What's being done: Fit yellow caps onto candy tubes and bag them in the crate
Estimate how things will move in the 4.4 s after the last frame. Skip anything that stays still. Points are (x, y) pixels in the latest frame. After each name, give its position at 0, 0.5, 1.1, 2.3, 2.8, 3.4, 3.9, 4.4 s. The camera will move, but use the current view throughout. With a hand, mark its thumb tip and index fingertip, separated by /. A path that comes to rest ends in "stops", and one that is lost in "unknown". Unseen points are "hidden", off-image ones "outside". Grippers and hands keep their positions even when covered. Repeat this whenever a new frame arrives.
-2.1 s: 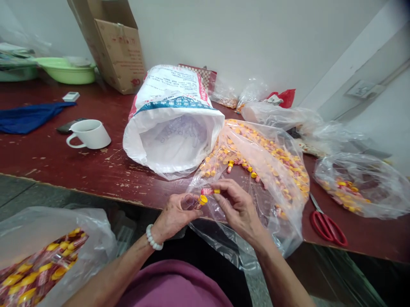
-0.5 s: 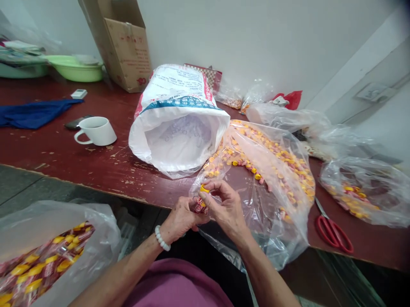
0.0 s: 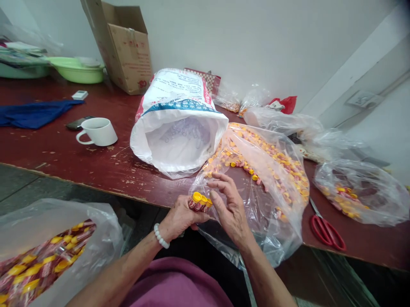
bunch of clear candy tubes: (199, 204) (188, 204) (185, 208) (14, 253) hidden hidden hidden hidden
left hand: (208, 217)/(204, 213) (201, 214)/(200, 205) (195, 226)/(198, 213) (56, 238)/(50, 237) (24, 229)/(22, 232) (156, 147)/(162, 144) (188, 130)/(185, 126) (191, 130)/(188, 126)
right hand: (209, 197)/(203, 191) (186, 223)/(201, 178) (184, 223)/(178, 205) (204, 192)/(208, 181) unknown

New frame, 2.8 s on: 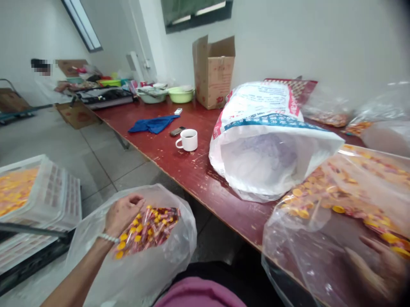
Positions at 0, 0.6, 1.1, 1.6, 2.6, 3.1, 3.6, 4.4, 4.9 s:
bunch of clear candy tubes: hidden hidden hidden hidden hidden hidden (257, 181) (277, 190) (272, 190)
left hand: (146, 200)/(144, 200) (234, 160)/(238, 158) (265, 145)/(261, 140) (268, 145)/(264, 140) (253, 183)/(270, 173) (268, 198)/(264, 190) (274, 192)/(268, 184) (292, 203)/(281, 182) (296, 203)/(278, 186)

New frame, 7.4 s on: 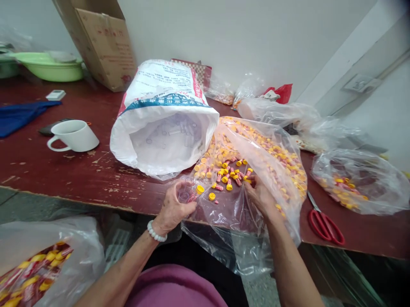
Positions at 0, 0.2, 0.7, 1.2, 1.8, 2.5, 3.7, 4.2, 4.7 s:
bunch of clear candy tubes: (186, 192) (189, 195) (195, 202) (193, 200) (194, 199) (194, 201) (194, 199) (200, 205) (181, 196)
yellow cap with pink candy: (200, 189) (203, 193) (205, 197) (206, 201) (210, 198) (210, 201) (208, 203) hidden hidden
yellow cap with pink candy: hidden (228, 179) (200, 192) (197, 189) (198, 187) (199, 189) (199, 188) hidden hidden
yellow cap with pink candy: hidden hidden hidden hidden (238, 174) (203, 197) (200, 200) hidden hidden
yellow cap with pink candy: hidden hidden hidden hidden hidden hidden (219, 183) (197, 198) (176, 190)
left hand: (197, 202)/(192, 186) (199, 206)/(196, 187) (205, 212)/(204, 194) (198, 212)/(199, 195) (203, 211)/(201, 192) (205, 215)/(204, 194) (201, 210)/(203, 192) (202, 216)/(207, 199) (195, 209)/(191, 197)

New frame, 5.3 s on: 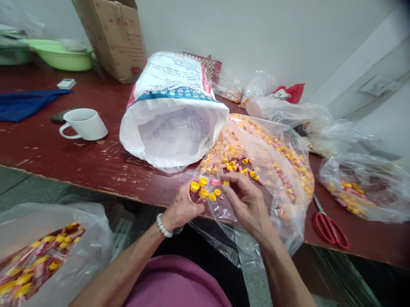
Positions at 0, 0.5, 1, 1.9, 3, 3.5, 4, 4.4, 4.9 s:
bunch of clear candy tubes: (198, 192) (198, 194) (190, 192) (185, 192) hidden hidden hidden hidden hidden
yellow cap with pink candy: (220, 182) (202, 189) hidden hidden hidden hidden hidden hidden hidden
single yellow-capped candy tube: hidden hidden (206, 196) (214, 195) (222, 199) (222, 196) (213, 193) (220, 201) (227, 190)
right hand: (225, 184)/(221, 176) (218, 208)/(200, 195) (221, 201)/(221, 181) (218, 193)/(213, 189) (223, 193)/(224, 191) (223, 193)/(221, 190) (222, 193)/(222, 188) (240, 206)/(231, 202) (262, 188)/(250, 189)

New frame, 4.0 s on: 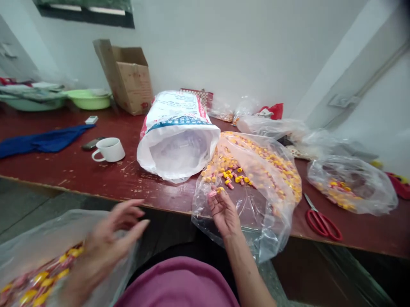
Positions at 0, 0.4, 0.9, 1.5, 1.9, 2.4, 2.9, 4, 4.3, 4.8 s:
red-handled scissors: (320, 220) (320, 220) (320, 220) (320, 220) (320, 220) (320, 220) (320, 216) (255, 243) (248, 234) (250, 232)
single yellow-capped candy tube: (215, 193) (220, 195) (226, 190) (234, 197) (218, 184) (230, 192) (236, 194) (227, 196) (226, 190) (223, 187)
right hand: (222, 192)/(222, 189) (235, 196)/(228, 196) (254, 186)/(245, 189) (248, 201)/(242, 202) (257, 199)/(251, 198) (314, 208)/(312, 201) (322, 222)/(326, 218) (258, 235)/(237, 228) (251, 225)/(232, 218) (251, 222)/(233, 219)

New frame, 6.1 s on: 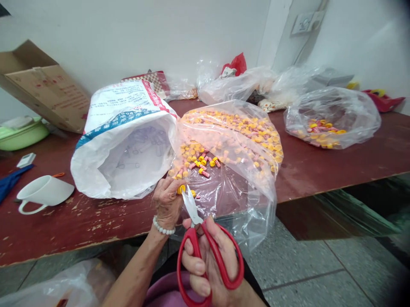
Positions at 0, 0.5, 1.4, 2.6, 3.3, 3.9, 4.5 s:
red-handled scissors: (203, 241) (210, 219) (233, 183) stops
single yellow-capped candy tube: (181, 189) (192, 198) (182, 199) (187, 215) (185, 209) (186, 208) (183, 204)
left hand: (185, 186)/(187, 184) (185, 192)/(192, 187) (200, 204)/(193, 200) (199, 236)/(196, 228) (185, 218)/(189, 201) (186, 214)/(187, 202) (180, 203)/(180, 204)
right hand: (207, 217)/(184, 223) (213, 207)/(193, 216) (202, 192)/(195, 184) (199, 222)/(189, 204) (201, 210)/(196, 205) (201, 213)/(199, 205) (197, 212)/(197, 205)

